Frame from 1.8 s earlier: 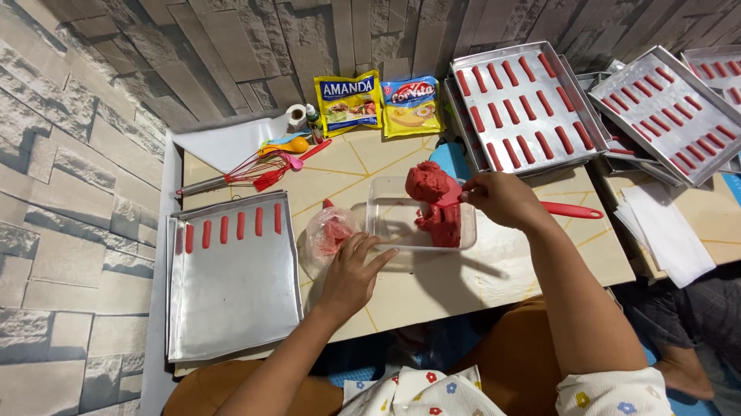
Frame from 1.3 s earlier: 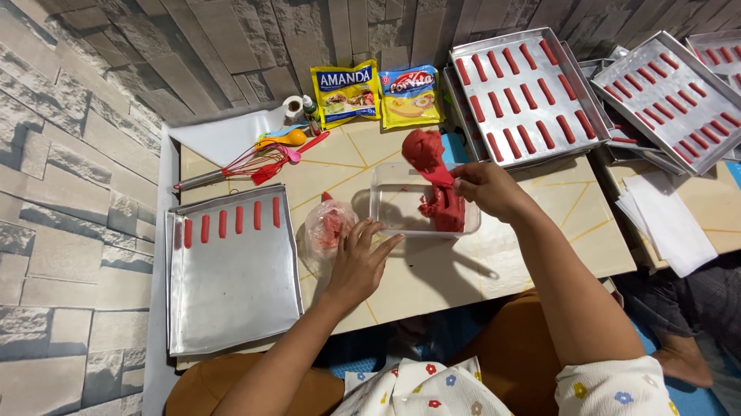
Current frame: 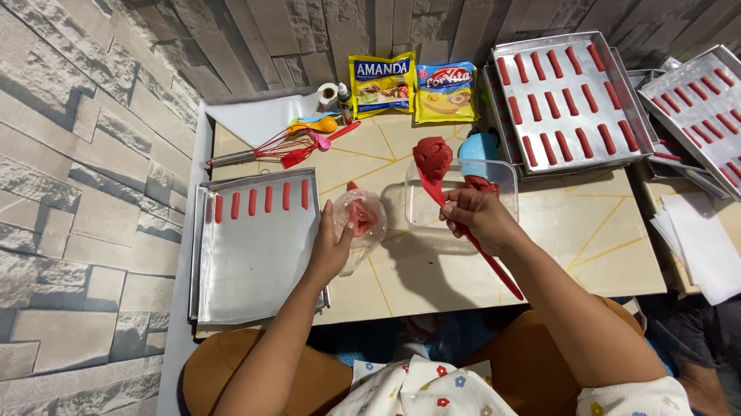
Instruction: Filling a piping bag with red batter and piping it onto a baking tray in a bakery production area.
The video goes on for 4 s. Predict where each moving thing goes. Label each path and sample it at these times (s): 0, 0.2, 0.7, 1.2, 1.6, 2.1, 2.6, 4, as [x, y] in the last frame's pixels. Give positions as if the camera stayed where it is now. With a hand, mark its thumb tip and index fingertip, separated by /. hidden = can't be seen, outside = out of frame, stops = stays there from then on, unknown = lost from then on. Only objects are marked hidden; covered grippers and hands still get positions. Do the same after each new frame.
red slotted spatula: [467, 231] [456, 241] [417, 263] [399, 257] [384, 257] [382, 254] [404, 258] [574, 218]
clear piping bag with red batter: [360, 217] [364, 219] [354, 227] [359, 229] [358, 233] [358, 232] [362, 231] [355, 221]
left hand: [352, 227]/[330, 203] [355, 228]/[332, 207] [332, 210]/[345, 204] [333, 219]/[357, 214] [337, 223]/[340, 214] [334, 221]/[343, 213] [337, 222]/[340, 212] [413, 249]/[421, 232]
right hand: [444, 209]/[440, 199] [432, 224]/[426, 213] [397, 243]/[394, 234] [398, 263]/[379, 223] [390, 267]/[371, 239] [392, 259]/[374, 232] [389, 238]/[379, 219] [529, 202]/[518, 195]

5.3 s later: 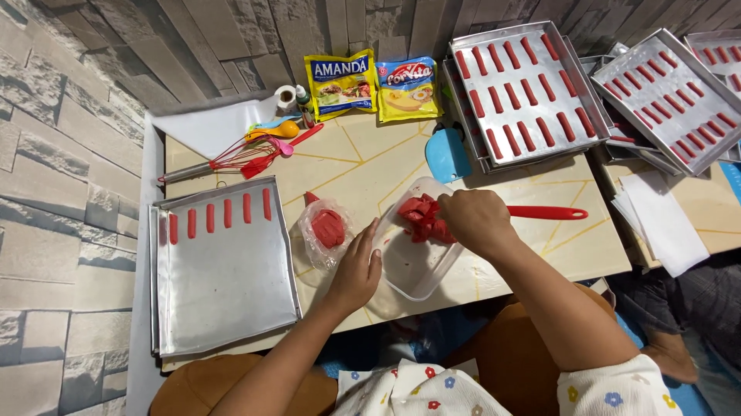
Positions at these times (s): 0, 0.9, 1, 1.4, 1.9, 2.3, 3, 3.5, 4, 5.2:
red slotted spatula: [509, 211] [491, 213] [488, 212] [490, 228] [497, 230] [493, 242] [481, 244] [475, 229] [481, 255] [499, 237]
left hand: [376, 252]/[379, 219] [363, 258]/[376, 220] [363, 257]/[374, 217] [365, 261]/[370, 219] [365, 257]/[369, 218] [365, 258]/[370, 215] [366, 257]/[371, 216] [374, 254]/[369, 214] [410, 284]/[371, 218] [407, 284]/[374, 219]
right hand: [460, 213]/[454, 213] [429, 223]/[427, 211] [427, 222]/[425, 212] [428, 243]/[422, 229] [451, 214]/[444, 206] [451, 226]/[438, 220] [442, 234]/[428, 230] [442, 217]/[427, 212] [447, 249]/[431, 247] [453, 253]/[442, 260]

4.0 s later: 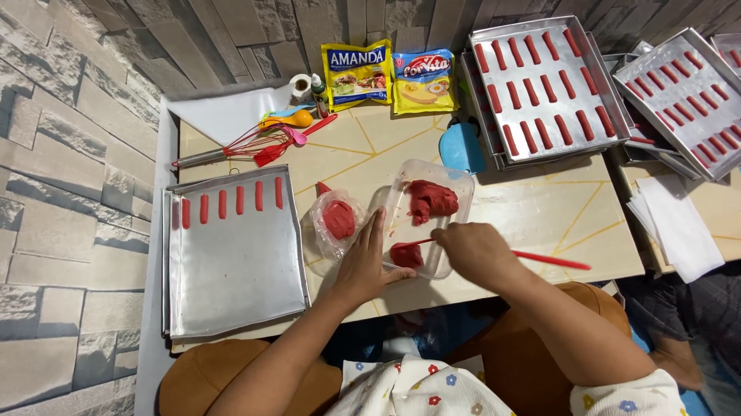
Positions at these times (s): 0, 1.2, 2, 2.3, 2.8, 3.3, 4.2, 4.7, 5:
red slotted spatula: [492, 251] [511, 233] [509, 227] [481, 229] [507, 225] [509, 214] [472, 219] [520, 197] [531, 202]
left hand: [419, 277]/[383, 209] [416, 277]/[385, 211] [416, 277]/[388, 212] [416, 276]/[391, 213] [411, 270]/[391, 212] [407, 259]/[391, 220] [395, 255]/[385, 252] [395, 250]/[387, 246] [371, 235]/[372, 218]
right hand: [458, 243]/[441, 241] [464, 248]/[452, 254] [463, 229]/[451, 233] [440, 231]/[423, 232] [458, 218]/[446, 218] [466, 204]/[457, 199] [403, 251]/[424, 223] [430, 218]/[457, 196] [447, 185]/[462, 172]

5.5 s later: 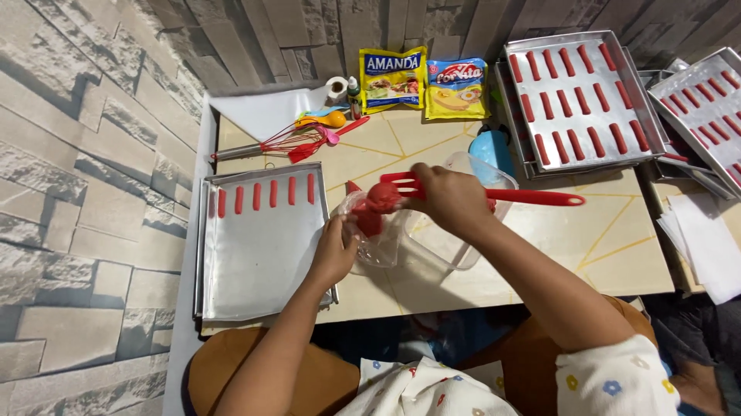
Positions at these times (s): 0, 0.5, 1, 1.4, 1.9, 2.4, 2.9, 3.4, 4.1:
red slotted spatula: [486, 193] [437, 198] [435, 185] [417, 175] [439, 176] [500, 184] [469, 190] [469, 190] [469, 196]
left hand: [359, 239]/[353, 220] [344, 238]/[337, 202] [342, 238]/[339, 201] [343, 242]/[339, 202] [340, 240]/[336, 200] [342, 235]/[350, 204] [351, 229]/[363, 208] [417, 235]/[391, 222] [411, 238]/[398, 223]
right hand: [400, 206]/[415, 173] [385, 201]/[379, 191] [379, 201]/[382, 189] [375, 202]/[375, 194] [385, 191]/[387, 185] [478, 215]/[464, 215] [486, 200]/[476, 184] [522, 184]/[517, 160] [509, 188]/[509, 192]

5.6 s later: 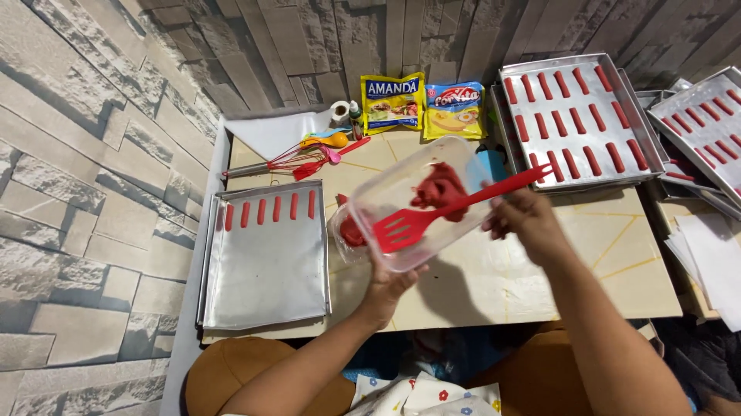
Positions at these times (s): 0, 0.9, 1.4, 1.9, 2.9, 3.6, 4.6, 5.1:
red slotted spatula: [461, 203] [304, 140] [270, 102] [268, 112] stops
clear plastic batter container: [421, 202] [267, 121] [245, 117] stops
clear piping bag with red batter: [351, 231] [351, 231] [351, 231] [351, 231] [363, 230] [369, 232] [395, 212] [392, 209]
left hand: [417, 271]/[377, 226] [226, 138]/[254, 148] [201, 118]/[232, 143] [215, 124]/[225, 147] [346, 219]/[346, 214] [344, 200]/[351, 207] [336, 188]/[329, 175] [332, 193]/[332, 177]
right hand: [492, 199]/[486, 194] [445, 247]/[429, 234] [459, 245]/[454, 230] [461, 246]/[457, 230] [388, 253]/[392, 253] [413, 253]/[407, 260] [420, 196]/[409, 165] [422, 186]/[411, 178]

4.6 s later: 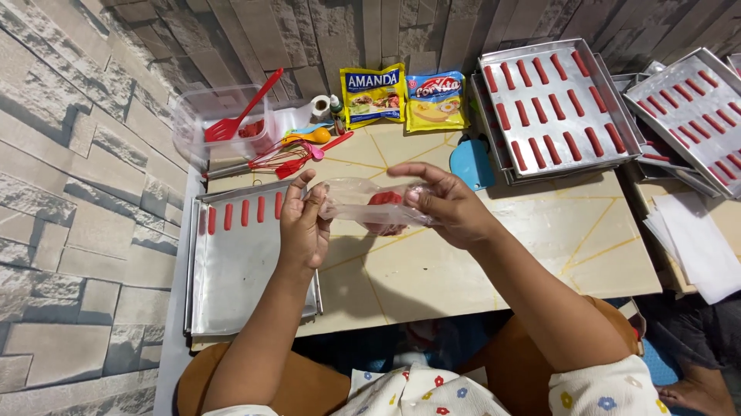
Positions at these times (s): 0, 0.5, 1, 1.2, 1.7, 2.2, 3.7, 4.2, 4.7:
clear piping bag with red batter: [380, 208] [378, 205] [362, 228] [359, 227] [338, 225] [374, 245] [449, 196] [455, 200] [443, 198]
left hand: [319, 188]/[311, 174] [315, 192]/[314, 176] [360, 235]/[355, 229] [356, 217]/[354, 218] [323, 209]/[321, 222] [373, 227]/[380, 231] [416, 376]/[421, 394] outside/[408, 413] [389, 263]/[415, 261]
right hand: [403, 192]/[391, 161] [406, 182]/[394, 174] [373, 211]/[362, 207] [377, 205]/[360, 194] [367, 252]/[366, 220] [357, 279]/[350, 225] [478, 141]/[463, 167] [489, 142]/[466, 168] [474, 160]/[441, 176]

